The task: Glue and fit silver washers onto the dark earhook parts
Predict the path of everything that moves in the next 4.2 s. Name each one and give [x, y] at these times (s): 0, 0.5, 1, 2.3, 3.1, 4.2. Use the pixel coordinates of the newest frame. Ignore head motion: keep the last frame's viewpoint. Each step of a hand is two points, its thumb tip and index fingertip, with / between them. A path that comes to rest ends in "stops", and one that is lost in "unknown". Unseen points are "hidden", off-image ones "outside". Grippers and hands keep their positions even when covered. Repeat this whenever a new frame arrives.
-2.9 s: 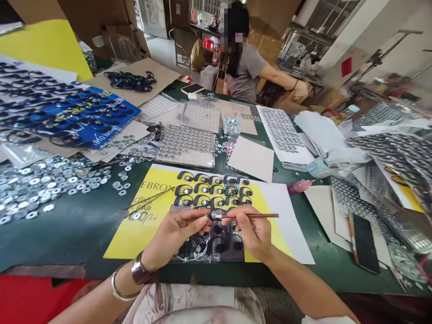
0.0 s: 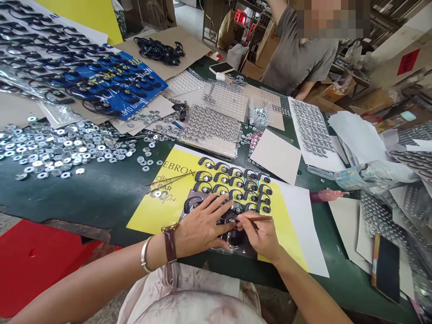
thin brown applicator stick: [255, 219] [248, 228] [250, 228] [243, 140] [256, 206] [254, 264]
small silver washer: hidden hidden hidden hidden [219, 209] [233, 241]
left hand: [232, 250]/[238, 225] [231, 240]/[230, 219] [230, 242]/[229, 223] [227, 265]/[232, 225] [218, 217]/[221, 206] [213, 235]/[223, 228]
right hand: [241, 216]/[238, 221] [238, 225]/[234, 227] [239, 224]/[235, 227] [236, 136]/[230, 142] [243, 210]/[233, 209] [245, 255]/[239, 253]

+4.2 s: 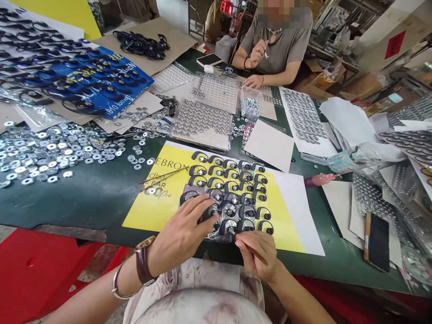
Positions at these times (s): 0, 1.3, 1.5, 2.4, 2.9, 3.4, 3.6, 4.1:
thin brown applicator stick: [251, 249] [217, 124] [243, 148] [285, 247] [276, 242] [296, 176] [256, 143] [227, 128]
left hand: [209, 226]/[219, 219] [214, 215]/[221, 208] [205, 189]/[206, 174] [187, 189]/[192, 171] [236, 233]/[246, 226] [261, 253]/[258, 234] [259, 253]/[256, 231] [207, 207]/[212, 196]
right hand: [241, 242]/[236, 241] [210, 119]/[206, 130] [233, 147]/[224, 155] [272, 240]/[264, 239] [264, 236]/[257, 235] [286, 175]/[272, 177] [251, 141]/[243, 146] [218, 124]/[212, 129]

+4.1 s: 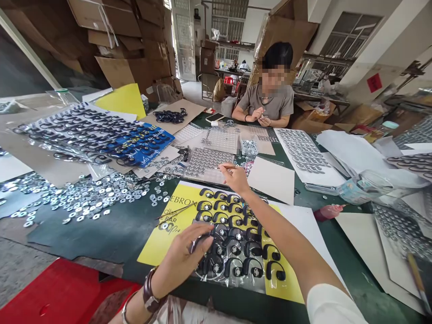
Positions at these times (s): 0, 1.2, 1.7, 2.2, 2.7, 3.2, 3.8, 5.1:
thin brown applicator stick: [228, 168] [293, 267] [284, 258] [280, 241] [250, 171] [235, 165] [296, 241] [272, 239]
left hand: [212, 240]/[217, 230] [224, 245]/[225, 235] [201, 223]/[204, 207] [258, 275]/[262, 252] [265, 292]/[264, 255] [218, 235]/[221, 219] [240, 245]/[241, 237] [258, 254]/[257, 233]
right hand: [220, 166]/[217, 170] [279, 261]/[271, 258] [274, 255]/[268, 257] [271, 240]/[269, 247] [243, 169]/[239, 174] [228, 163]/[225, 170] [285, 239]/[273, 240] [266, 236]/[263, 241]

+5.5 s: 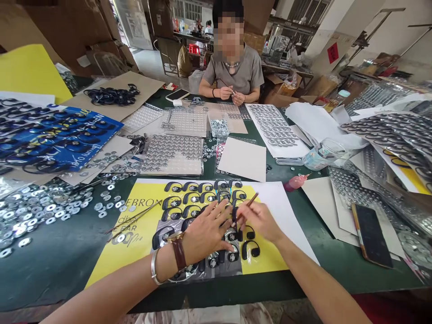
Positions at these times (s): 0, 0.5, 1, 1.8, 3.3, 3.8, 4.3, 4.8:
thin brown applicator stick: [247, 206] [203, 147] [212, 180] [250, 205] [214, 153] [214, 175] [240, 202] [239, 197]
small silver washer: hidden hidden hidden hidden hidden hidden [211, 219] [227, 206]
left hand: [237, 253]/[234, 220] [234, 257]/[229, 222] [186, 203]/[189, 190] [181, 218]/[184, 207] [233, 227]/[229, 207] [191, 196]/[193, 186] [208, 222]/[213, 216] [145, 205]/[144, 189]
right hand: [243, 203]/[241, 213] [195, 147]/[194, 155] [203, 178]/[200, 186] [244, 204]/[237, 211] [207, 152]/[205, 160] [206, 173]/[202, 181] [239, 197]/[230, 205] [232, 193]/[232, 204]

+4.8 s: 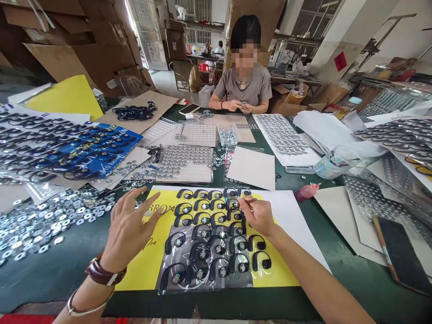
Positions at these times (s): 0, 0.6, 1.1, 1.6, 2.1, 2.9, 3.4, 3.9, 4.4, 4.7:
thin brown applicator stick: [248, 205] [248, 197] [254, 181] [215, 159] [221, 172] [248, 184] [240, 193] [243, 181] [247, 186] [243, 188]
small silver washer: hidden hidden hidden hidden [202, 180] [227, 191] [213, 204] [225, 194] [236, 193] [232, 199]
left hand: [161, 210]/[161, 195] [222, 224]/[229, 215] [238, 222]/[239, 208] [213, 215]/[215, 202] [209, 182]/[210, 186] [226, 193]/[226, 189] [209, 207]/[210, 202] [183, 207]/[183, 202] [209, 206]/[212, 198] [228, 204]/[229, 194]
right hand: [241, 201]/[242, 212] [241, 198]/[238, 202] [248, 175]/[242, 184] [209, 156]/[209, 165] [217, 166]/[213, 173] [244, 180]/[235, 186] [232, 191]/[224, 197] [241, 177]/[233, 186] [239, 186]/[235, 193] [238, 188]/[234, 194]

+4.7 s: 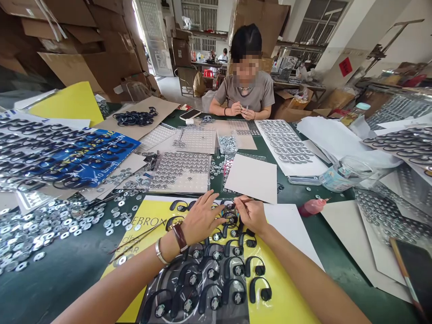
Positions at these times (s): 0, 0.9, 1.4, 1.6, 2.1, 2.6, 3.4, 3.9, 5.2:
thin brown applicator stick: [242, 202] [205, 166] [215, 188] [239, 204] [268, 198] [259, 203] [259, 202] [259, 195] [209, 165]
small silver washer: hidden hidden [195, 198] [212, 212] [254, 203] [246, 205] [247, 205] hidden hidden
left hand: [224, 219]/[227, 208] [216, 232]/[220, 217] [191, 205]/[194, 196] [208, 214]/[212, 207] [159, 221]/[160, 208] [217, 223]/[223, 213] [244, 216]/[245, 205] [247, 216]/[248, 209] [212, 223]/[216, 211]
right hand: [236, 202]/[232, 208] [197, 163]/[197, 171] [206, 184]/[202, 191] [228, 204]/[220, 207] [262, 199]/[256, 205] [253, 202]/[253, 210] [255, 201]/[251, 207] [256, 194]/[252, 201] [202, 162]/[202, 170]

